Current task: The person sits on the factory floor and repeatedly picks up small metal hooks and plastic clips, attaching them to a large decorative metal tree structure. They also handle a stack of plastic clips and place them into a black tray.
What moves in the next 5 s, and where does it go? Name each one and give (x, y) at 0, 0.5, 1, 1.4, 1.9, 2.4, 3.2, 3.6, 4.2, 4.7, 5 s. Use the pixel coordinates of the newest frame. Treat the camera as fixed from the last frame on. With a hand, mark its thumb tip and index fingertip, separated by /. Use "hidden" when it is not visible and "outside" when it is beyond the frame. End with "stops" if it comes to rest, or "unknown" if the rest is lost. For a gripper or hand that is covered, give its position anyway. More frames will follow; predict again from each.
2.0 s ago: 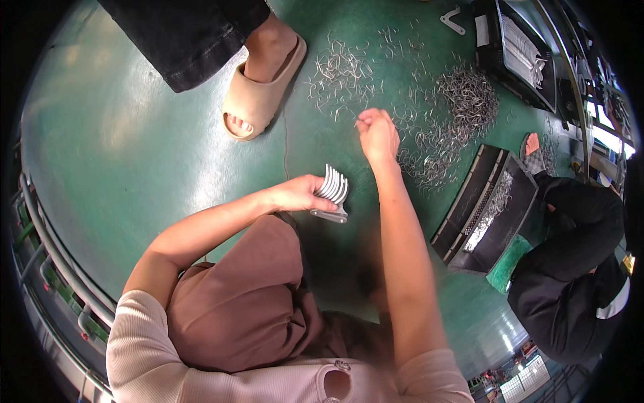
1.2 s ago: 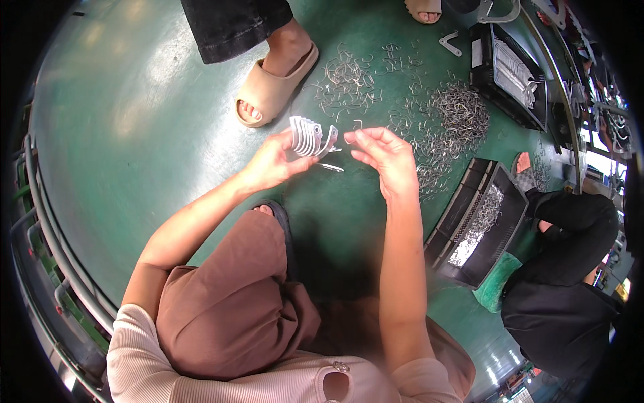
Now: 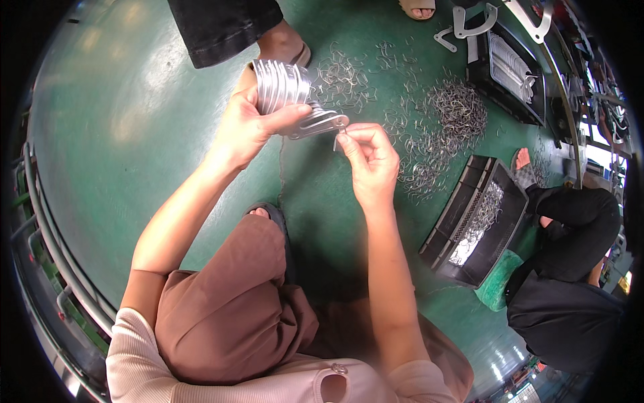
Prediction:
stack of curved metal brackets: (287, 95) (285, 95) (277, 92) (264, 84) (250, 67) (283, 63) (293, 62) (284, 63) (292, 79) (310, 99) (308, 95)
chain of hooked metal brackets: hidden hidden hidden (323, 126) (331, 115) (353, 120) (358, 122) (350, 125) (349, 145) (358, 160) (362, 157)
small wire hook: (340, 136) (335, 132) (330, 124) hidden hidden hidden hidden hidden hidden hidden hidden
left hand: (304, 109)/(297, 98) (301, 105)/(292, 95) (292, 100)/(288, 95) (283, 93)/(278, 86) (262, 78)/(258, 69) (293, 79)/(290, 68) (303, 79)/(305, 67) (293, 81)/(293, 67) (303, 109)/(299, 90) (323, 132)/(318, 113) (322, 132)/(317, 114)
right hand: (341, 137)/(347, 137) (335, 135)/(343, 136) (330, 132)/(341, 132) (330, 140)/(341, 129) (397, 144)/(397, 130) (405, 171)/(403, 165) (409, 186)/(412, 177) (413, 187)/(419, 177) (394, 173)/(396, 173) (397, 179)/(401, 175) (375, 171)/(375, 167)

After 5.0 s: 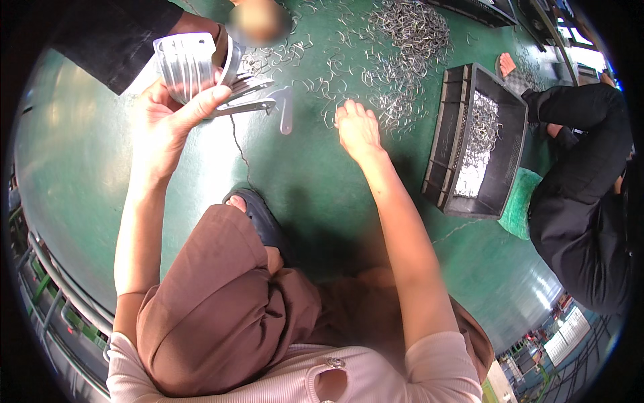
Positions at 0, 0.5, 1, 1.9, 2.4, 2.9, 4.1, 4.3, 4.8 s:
stack of curved metal brackets: (195, 69) (226, 81) (219, 81) (130, 4) (119, 19) (112, 37) (125, 29) stops
chain of hooked metal brackets: (283, 103) (283, 117) (276, 106) (255, 73) (280, 54) (258, 63) (242, 55) stops
small wire hook: (355, 106) (301, 53) (302, 27) (255, 41) hidden hidden hidden hidden hidden
left hand: (222, 96)/(217, 81) (255, 118)/(249, 96) (247, 119)/(249, 95) (170, 44)/(158, 19) (103, 54)/(115, 21) (80, 75)/(91, 43) (72, 71)/(84, 41) (68, 74)/(82, 41) unknown
right hand: (342, 120)/(340, 116) (314, 44)/(329, 35) (316, 41)/(354, 47) (287, 33)/(322, 34) (327, 133)/(348, 115) (351, 135)/(370, 110) (394, 144)/(384, 137) (397, 125)/(391, 114) (402, 127)/(399, 114)

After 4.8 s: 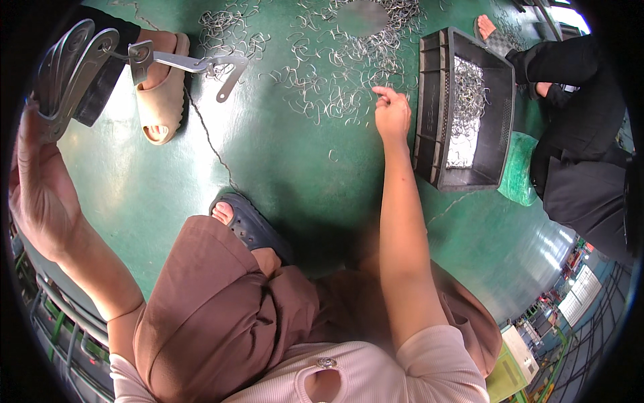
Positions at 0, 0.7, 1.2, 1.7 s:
stack of curved metal brackets: (74, 69) (76, 71) (52, 86) (61, 75)
chain of hooked metal brackets: (194, 64) (195, 63) (185, 65) (176, 86)
right hand: (383, 103)/(378, 90) (360, 99)/(362, 93) (357, 84)/(351, 82) unknown

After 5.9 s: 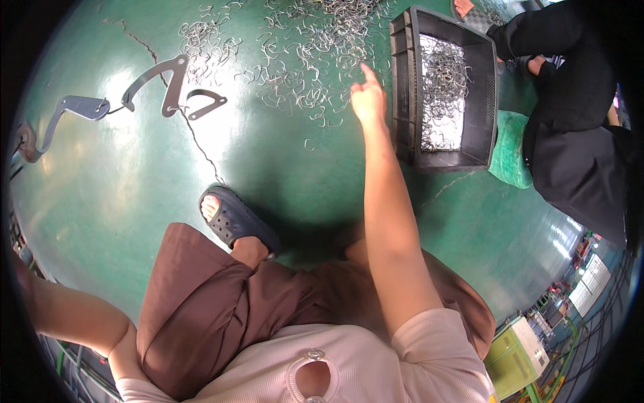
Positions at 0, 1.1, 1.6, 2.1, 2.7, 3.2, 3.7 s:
small wire hook: hidden (362, 68) (350, 51) (331, 25) hidden hidden hidden
right hand: (355, 88)/(359, 68) (366, 71)/(365, 68) (340, 63)/(346, 60) (334, 30)/(330, 22) unknown

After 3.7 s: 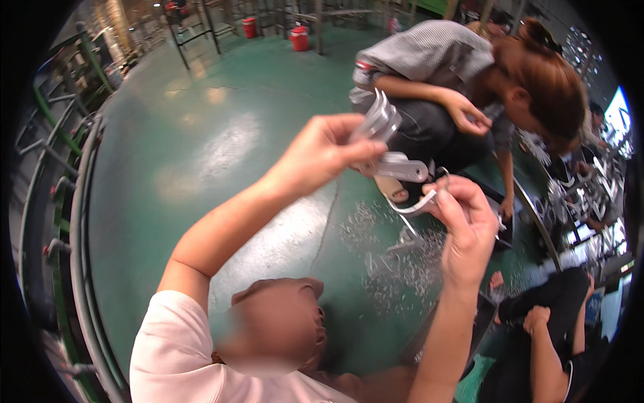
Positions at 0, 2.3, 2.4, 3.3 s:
stack of curved metal brackets: (380, 129) hidden hidden (391, 97)
chain of hooked metal brackets: (409, 230) hidden (293, 136) (394, 202)
right hand: (442, 197)/(444, 192) (378, 262)/(378, 261) (372, 259)/(371, 256) (471, 99)/(454, 96)

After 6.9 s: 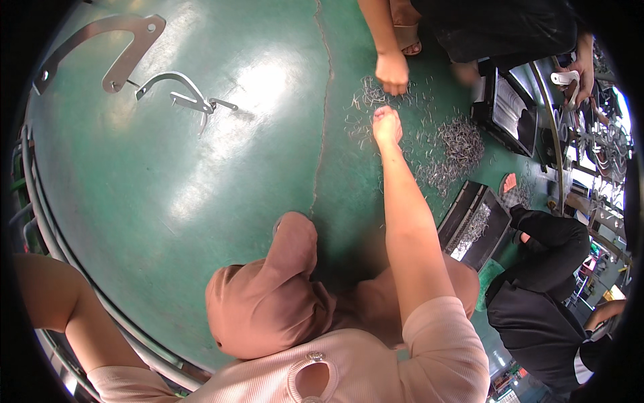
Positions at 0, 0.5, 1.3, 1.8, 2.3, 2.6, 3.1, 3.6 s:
right hand: (373, 118)/(375, 113) (349, 99)/(356, 101) unknown

